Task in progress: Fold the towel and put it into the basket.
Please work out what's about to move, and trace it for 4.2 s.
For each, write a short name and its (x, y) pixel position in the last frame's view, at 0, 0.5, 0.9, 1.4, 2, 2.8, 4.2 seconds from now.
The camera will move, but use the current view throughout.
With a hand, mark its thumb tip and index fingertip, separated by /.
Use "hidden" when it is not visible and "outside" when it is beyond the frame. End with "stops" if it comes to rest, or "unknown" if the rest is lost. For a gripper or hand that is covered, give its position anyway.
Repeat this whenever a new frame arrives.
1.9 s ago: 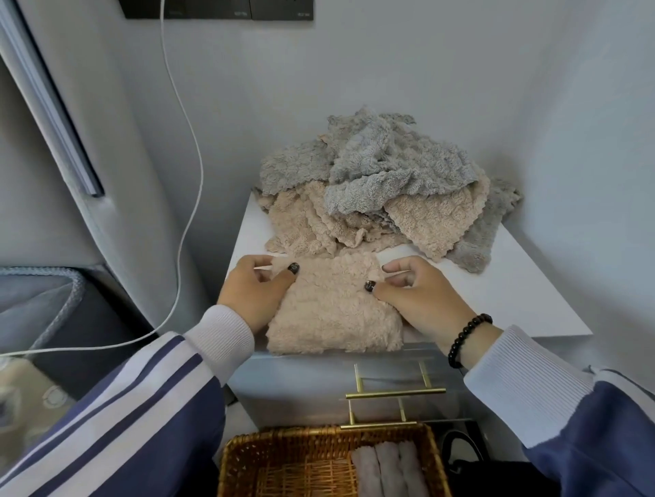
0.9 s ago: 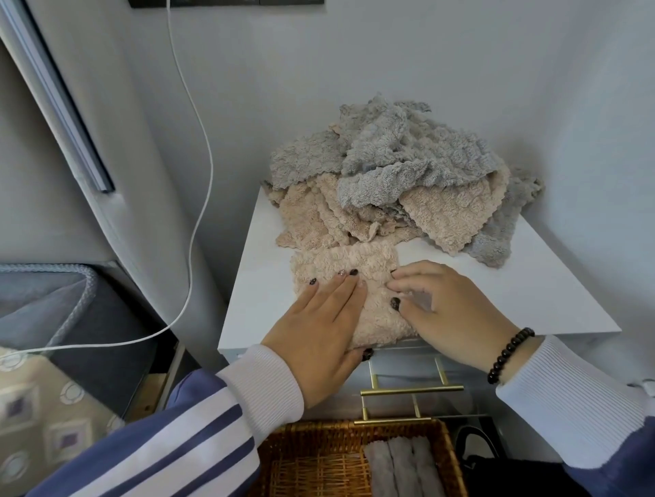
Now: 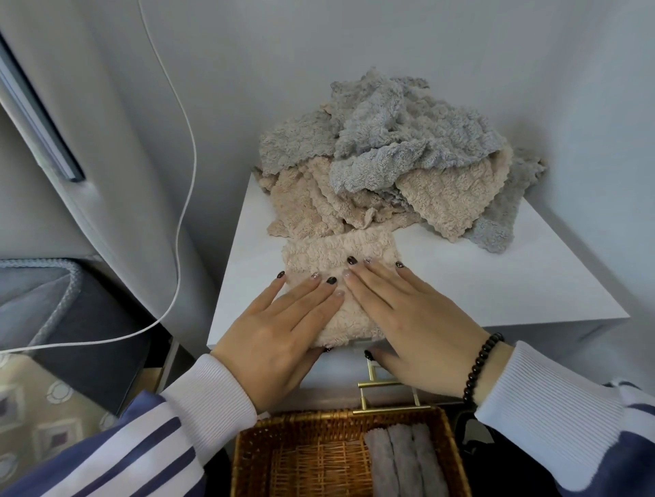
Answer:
beige textured towel: (342, 286) (348, 298) (350, 298) (354, 271) (354, 265) (348, 273) (339, 303)
left hand: (320, 340)/(336, 293) (313, 338)/(320, 314) (316, 334)/(325, 296) (323, 257)/(298, 282) (314, 249)/(298, 241) (359, 302)/(335, 234) (333, 354)/(323, 278)
right hand: (371, 357)/(355, 278) (389, 361)/(365, 324) (386, 328)/(355, 273) (383, 264)/(395, 258) (378, 236)/(396, 239) (379, 256)/(350, 244) (349, 353)/(365, 273)

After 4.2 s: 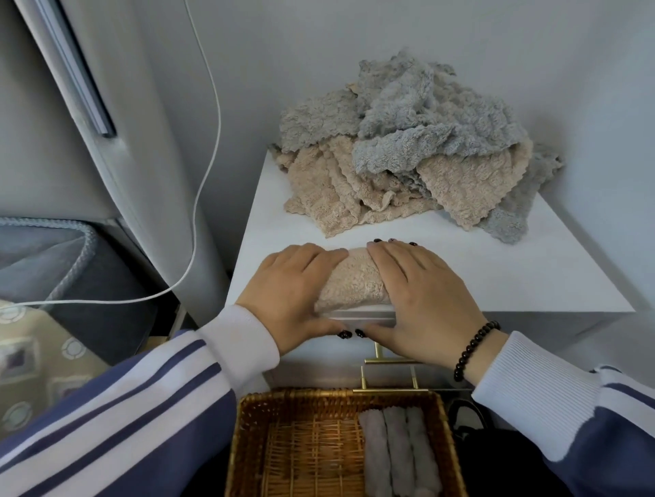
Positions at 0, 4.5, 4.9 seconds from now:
beige textured towel: (353, 280) outside outside
left hand: (344, 327)/(339, 254) (423, 459)/(419, 472) unknown

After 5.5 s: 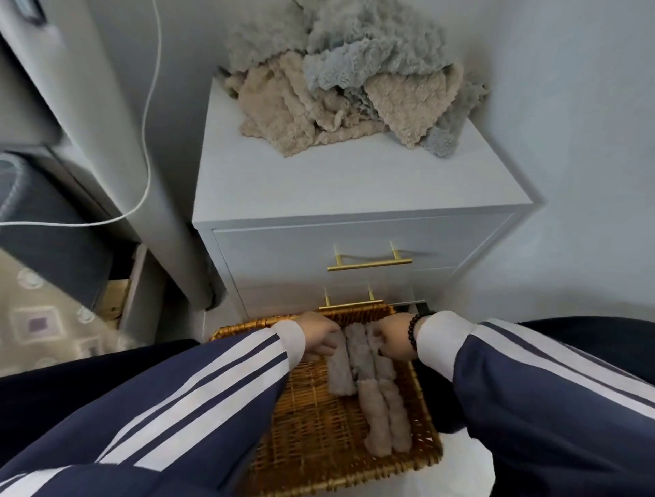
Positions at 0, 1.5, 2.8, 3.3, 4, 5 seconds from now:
beige textured towel: (411, 103) (411, 103) (398, 73) (391, 130) (335, 159) (324, 186)
gray textured towel: (370, 43) (370, 43) (370, 43) (370, 43) (331, 90) (383, 93)
left hand: (337, 326)/(339, 336) (314, 143)/(317, 120) (361, 129)/(351, 47) (397, 134)/(375, 74) (282, 109)/(304, 105) (346, 158)/(316, 102)
right hand: (379, 348)/(379, 338) (368, 129)/(360, 120) (433, 73)/(417, 60) (409, 110)/(400, 89) (358, 97)/(356, 95) (369, 183)/(390, 100)

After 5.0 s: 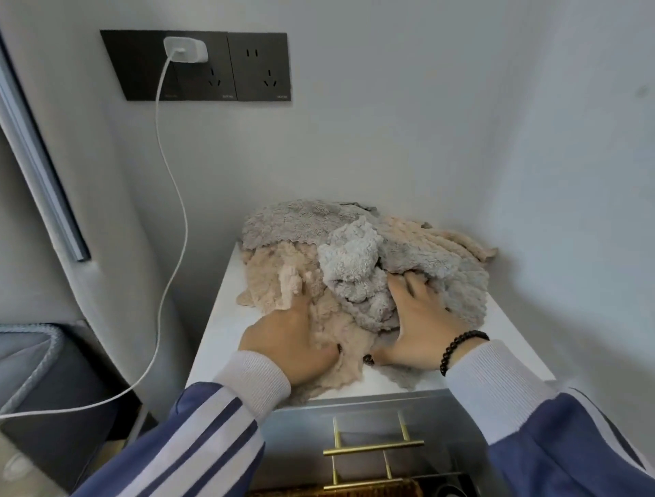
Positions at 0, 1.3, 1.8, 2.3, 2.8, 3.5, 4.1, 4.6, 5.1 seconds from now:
beige textured towel: (325, 343) (282, 311) (310, 325) (345, 284) (385, 292) (356, 350) (334, 300) (330, 373) (324, 410)
gray textured towel: (368, 272) (372, 258) (371, 263) stops
left hand: (335, 334)/(309, 279) (278, 309)/(278, 317) (278, 296)/(297, 303) (337, 318)/(335, 286) (328, 328)/(301, 328) (249, 391)/(256, 361) (234, 263)/(238, 261) (218, 385)/(224, 369) (220, 414)/(204, 434)
right hand: (361, 358)/(380, 270) (386, 302)/(401, 237) (331, 320)/(336, 292) (370, 281)/(363, 281) (418, 234)/(401, 235) (392, 289)/(377, 285) (417, 235)/(409, 241) (460, 379)/(443, 365) (421, 434)/(434, 438)

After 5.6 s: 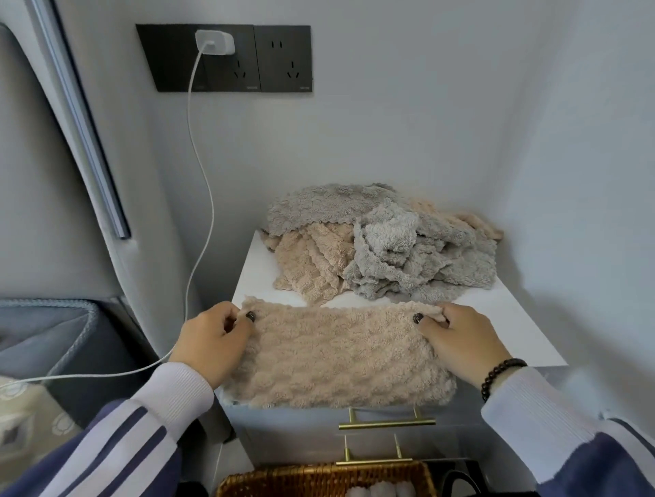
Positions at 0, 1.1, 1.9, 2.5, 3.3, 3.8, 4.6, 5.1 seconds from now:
beige textured towel: (340, 355) (339, 354) (345, 345) (344, 299) (339, 309) (337, 357) (350, 357) (335, 355)
left hand: (247, 313)/(241, 332) (269, 316)/(252, 312) (273, 297)/(269, 304) (241, 284)/(239, 269) (251, 321)/(248, 285) (258, 396)/(267, 363) (302, 337)/(293, 297) (307, 343)/(310, 296)
right hand: (422, 317)/(442, 334) (412, 306)/(429, 300) (424, 301)/(435, 288) (464, 286)/(465, 273) (452, 329)/(431, 308) (427, 402)/(404, 368) (430, 339)/(440, 319) (351, 328)/(340, 302)

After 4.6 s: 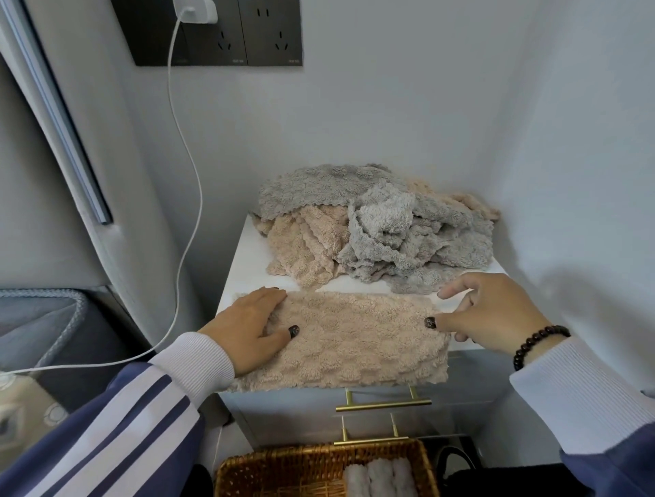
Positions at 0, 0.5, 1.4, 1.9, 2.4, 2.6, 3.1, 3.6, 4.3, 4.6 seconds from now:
beige textured towel: (346, 340) (331, 339) (328, 339) (336, 332) (354, 297) (352, 302) (356, 303) (357, 316) (326, 308) (319, 308)
left hand: (297, 322)/(287, 282) (302, 327)/(305, 280) (279, 310)/(250, 276) (258, 305)/(248, 285) (272, 256)/(279, 257) (274, 256)/(279, 261) (284, 261)/(293, 266) (325, 263)/(340, 272) (265, 315)/(255, 287) (285, 346)/(288, 328)
right hand: (427, 321)/(437, 300) (347, 311)/(335, 286) (374, 316)/(393, 273) (404, 297)/(407, 281) (417, 260)/(427, 256) (424, 259)/(438, 263) (417, 245)/(433, 231) (369, 283)/(377, 255) (395, 302)/(407, 298) (410, 287)/(408, 289)

